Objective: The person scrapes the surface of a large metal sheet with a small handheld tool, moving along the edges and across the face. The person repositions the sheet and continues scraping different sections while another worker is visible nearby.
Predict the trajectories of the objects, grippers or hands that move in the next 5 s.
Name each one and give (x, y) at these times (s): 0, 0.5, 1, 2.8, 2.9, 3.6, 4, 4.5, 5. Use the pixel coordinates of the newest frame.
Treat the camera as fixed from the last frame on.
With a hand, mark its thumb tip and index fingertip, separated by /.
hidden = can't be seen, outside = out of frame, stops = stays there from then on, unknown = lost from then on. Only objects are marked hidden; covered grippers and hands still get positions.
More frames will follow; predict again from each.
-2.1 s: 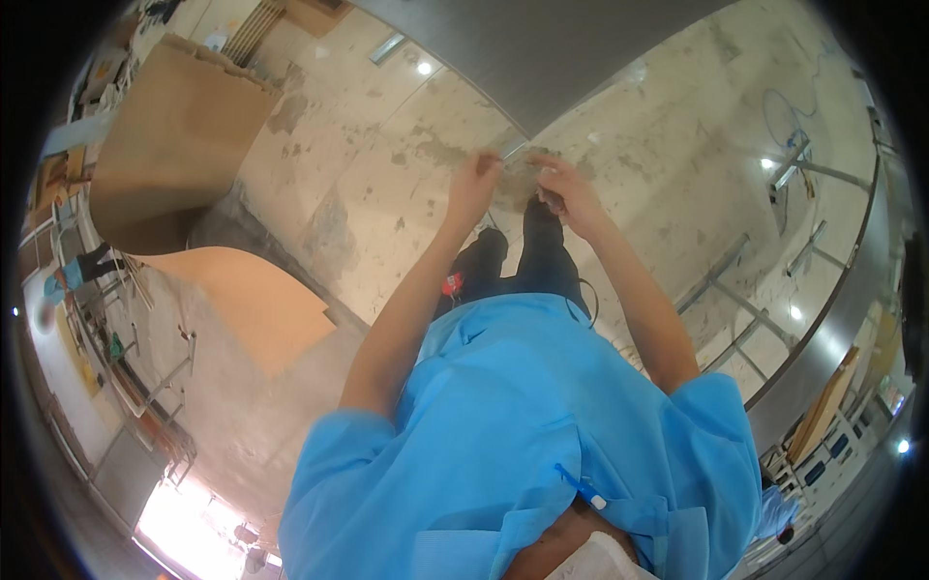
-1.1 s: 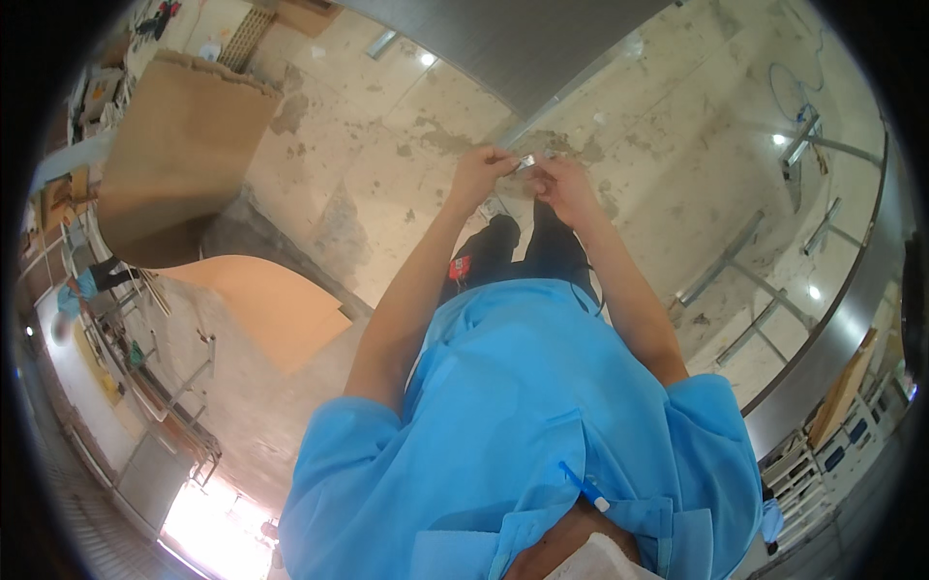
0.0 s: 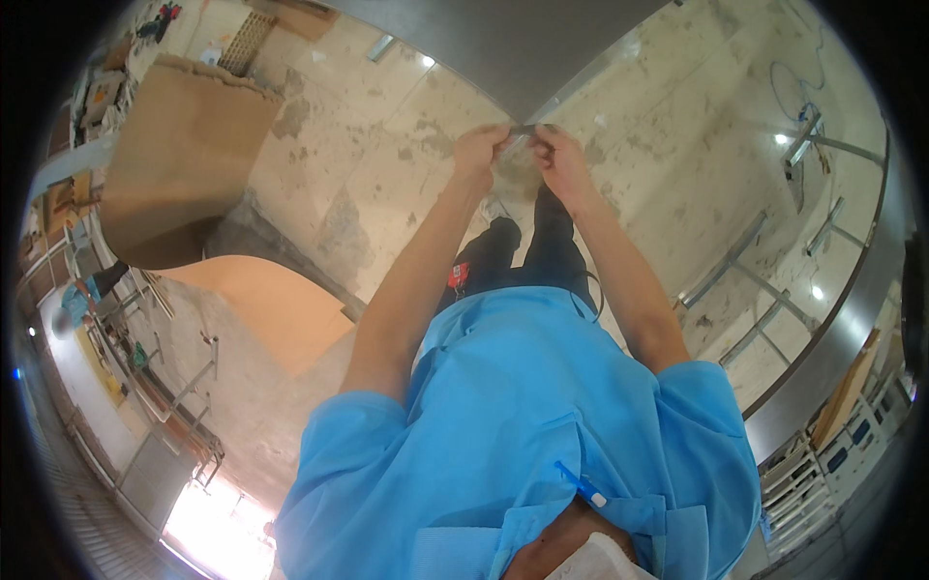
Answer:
small flat metal scraper blade: (523, 130) (521, 134) (522, 131) (519, 133) (520, 133) (601, 92) (639, 239) (676, 278) (727, 224)
left hand: (507, 120)/(509, 125) (505, 124)/(508, 130) (503, 109)/(509, 115) (504, 123)/(508, 128) (504, 122)/(508, 127) (529, 126)/(538, 102) (526, 122)/(549, 98) (583, 55)/(604, 37) (619, 27)/(636, 7)
right hand: (540, 122)/(536, 126) (536, 134)/(532, 139) (541, 122)/(535, 128) (536, 138)/(530, 144) (536, 136)/(530, 142) (616, 97)/(607, 105) (648, 249)/(637, 250) (678, 284)/(678, 277) (732, 241)/(728, 233)

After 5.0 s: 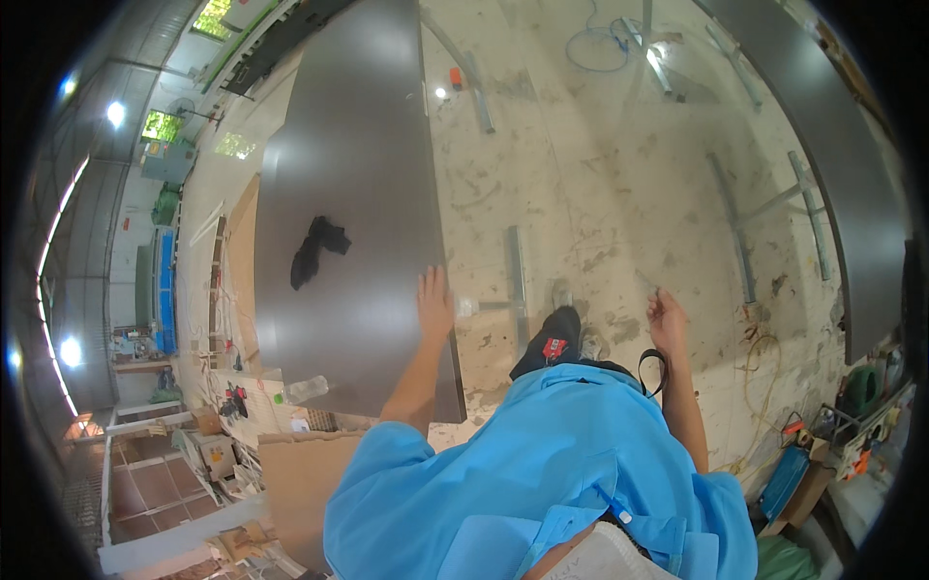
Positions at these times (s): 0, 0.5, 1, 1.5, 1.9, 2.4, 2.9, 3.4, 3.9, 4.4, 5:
small flat metal scraper blade: (649, 286) (575, 168) (468, 100) (438, 98) (436, 99) (449, 98) (434, 96) (431, 94) (433, 101) (434, 102) (435, 120)
left hand: (450, 290)/(439, 266) (437, 193)/(424, 178) (412, 121)/(399, 117) stops
right hand: (665, 289)/(658, 288) (579, 179)/(573, 180) (475, 97)/(469, 107) (440, 98)/(439, 100) (438, 98)/(435, 100) (450, 91)/(446, 101) (449, 95)/(440, 94) (446, 94)/(439, 92) (450, 100)/(446, 99) (443, 102)/(440, 108) (442, 121)/(440, 129)

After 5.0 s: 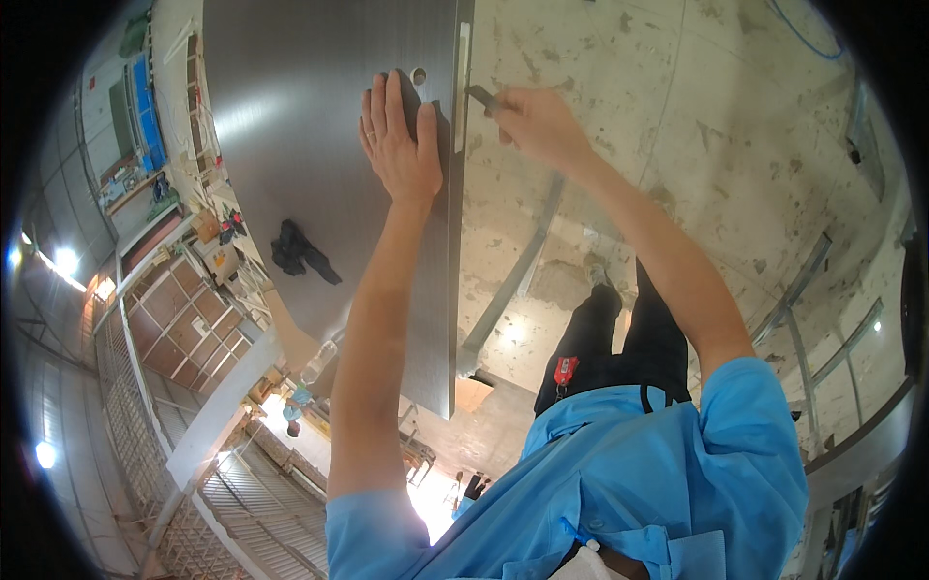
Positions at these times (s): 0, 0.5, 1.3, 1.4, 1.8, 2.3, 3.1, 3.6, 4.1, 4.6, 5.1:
small flat metal scraper blade: (483, 97) (479, 154) (465, 171) (473, 163) (478, 46) (472, 46) (466, 157) (520, 126) (703, 307) (658, 410) (665, 489)
right hand: (498, 116)/(489, 121) (488, 168)/(483, 178) (481, 169)/(461, 171) (486, 159)/(467, 160) (487, 60)/(475, 72) (481, 64)/(469, 77) (485, 176)/(487, 172) (533, 163)/(521, 133) (696, 316)/(696, 305) (656, 412)/(655, 405) (659, 488)/(664, 483)

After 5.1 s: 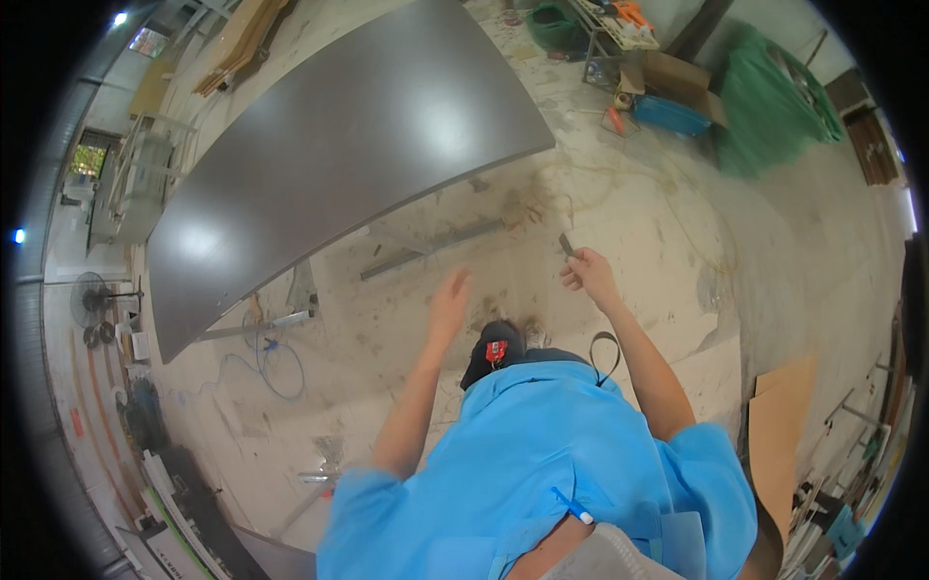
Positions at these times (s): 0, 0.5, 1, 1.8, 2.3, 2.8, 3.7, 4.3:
small flat metal scraper blade: (568, 246) (545, 140) (483, 44) (451, 5) (447, 1) (452, 4) (444, 1) (452, 15)
left hand: (471, 280)/(468, 267) (540, 141)/(538, 138) (475, 45)/(474, 46) (446, 7)/(444, 8) (443, 3)/(441, 2) (443, 4)/(443, 2) (403, 96)/(394, 97) (396, 174)/(378, 178)
right hand: (568, 263)/(564, 258) (553, 141)/(556, 139) (497, 43)/(492, 42) (463, 6)/(458, 5) (459, 1)/outside (463, 6)/(457, 5) (450, 0)/outside (472, 18)/(459, 16)

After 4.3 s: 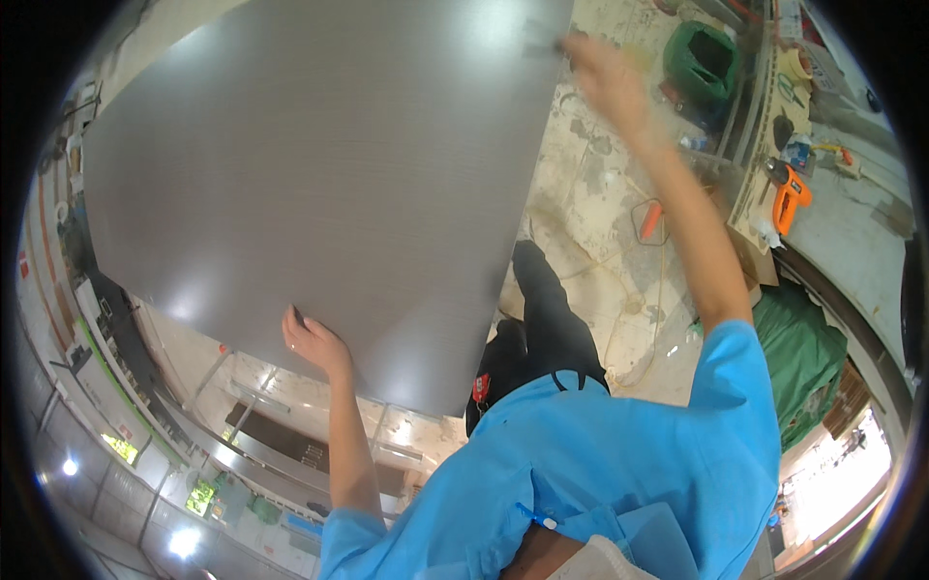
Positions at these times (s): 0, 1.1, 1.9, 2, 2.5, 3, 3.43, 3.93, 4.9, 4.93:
small flat metal scraper blade: (546, 33) (526, 163) (477, 298) (465, 358) (461, 383) (453, 409) (457, 398) (595, 125) (486, 275) (490, 265)
left hand: (307, 319)/(288, 308) (323, 317)/(304, 303) (322, 300)/(302, 285) (322, 298)/(302, 284) unknown
right hand: (575, 68)/(554, 48) (544, 197)/(525, 180) (504, 314)/(486, 304) (493, 361)/(473, 355) (488, 381)/(467, 375) (480, 401)/(461, 397) (486, 403)/(469, 396) (597, 149)/(591, 141) (517, 238)/(501, 232) (516, 253)/(497, 248)

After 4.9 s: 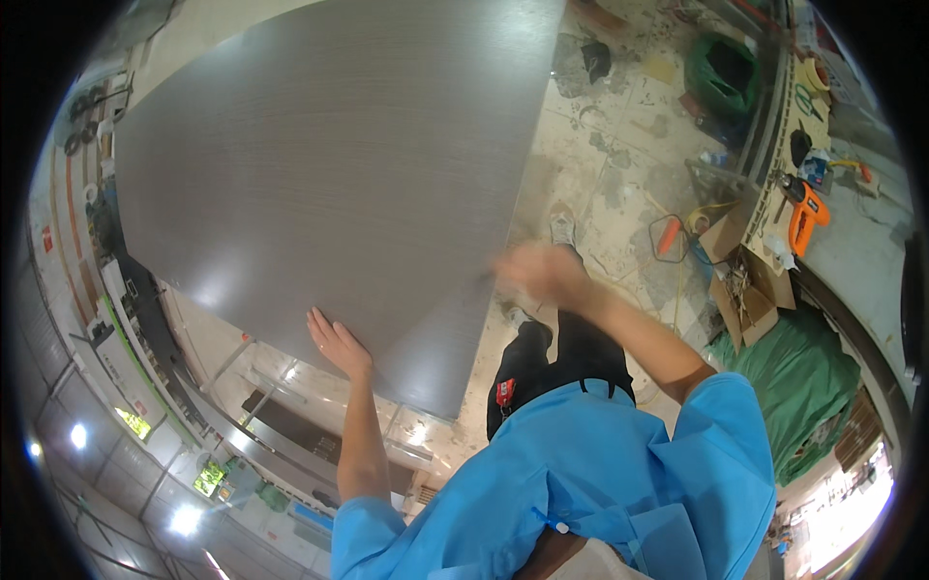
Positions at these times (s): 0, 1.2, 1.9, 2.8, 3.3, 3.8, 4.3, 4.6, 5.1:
small flat metal scraper blade: (486, 274) (482, 324) (467, 350) (475, 317) (549, 0) (498, 214) (480, 305) (502, 223) (479, 304)
left hand: (335, 323)/(314, 309) (339, 296)/(314, 283) (338, 293)/(313, 280) (335, 303)/(311, 290) (334, 221)/(305, 208) (338, 223)/(308, 211) (337, 216)/(307, 204) (356, 247)/(327, 223) (369, 284)/(341, 261)
right hand: (512, 264)/(495, 259) (499, 325)/(482, 316) (486, 361)/(472, 354) (486, 325)/(476, 316) (561, 14)/(558, 1) (530, 207)/(514, 197) (511, 290)/(489, 282) (525, 237)/(506, 222) (502, 319)/(484, 306)

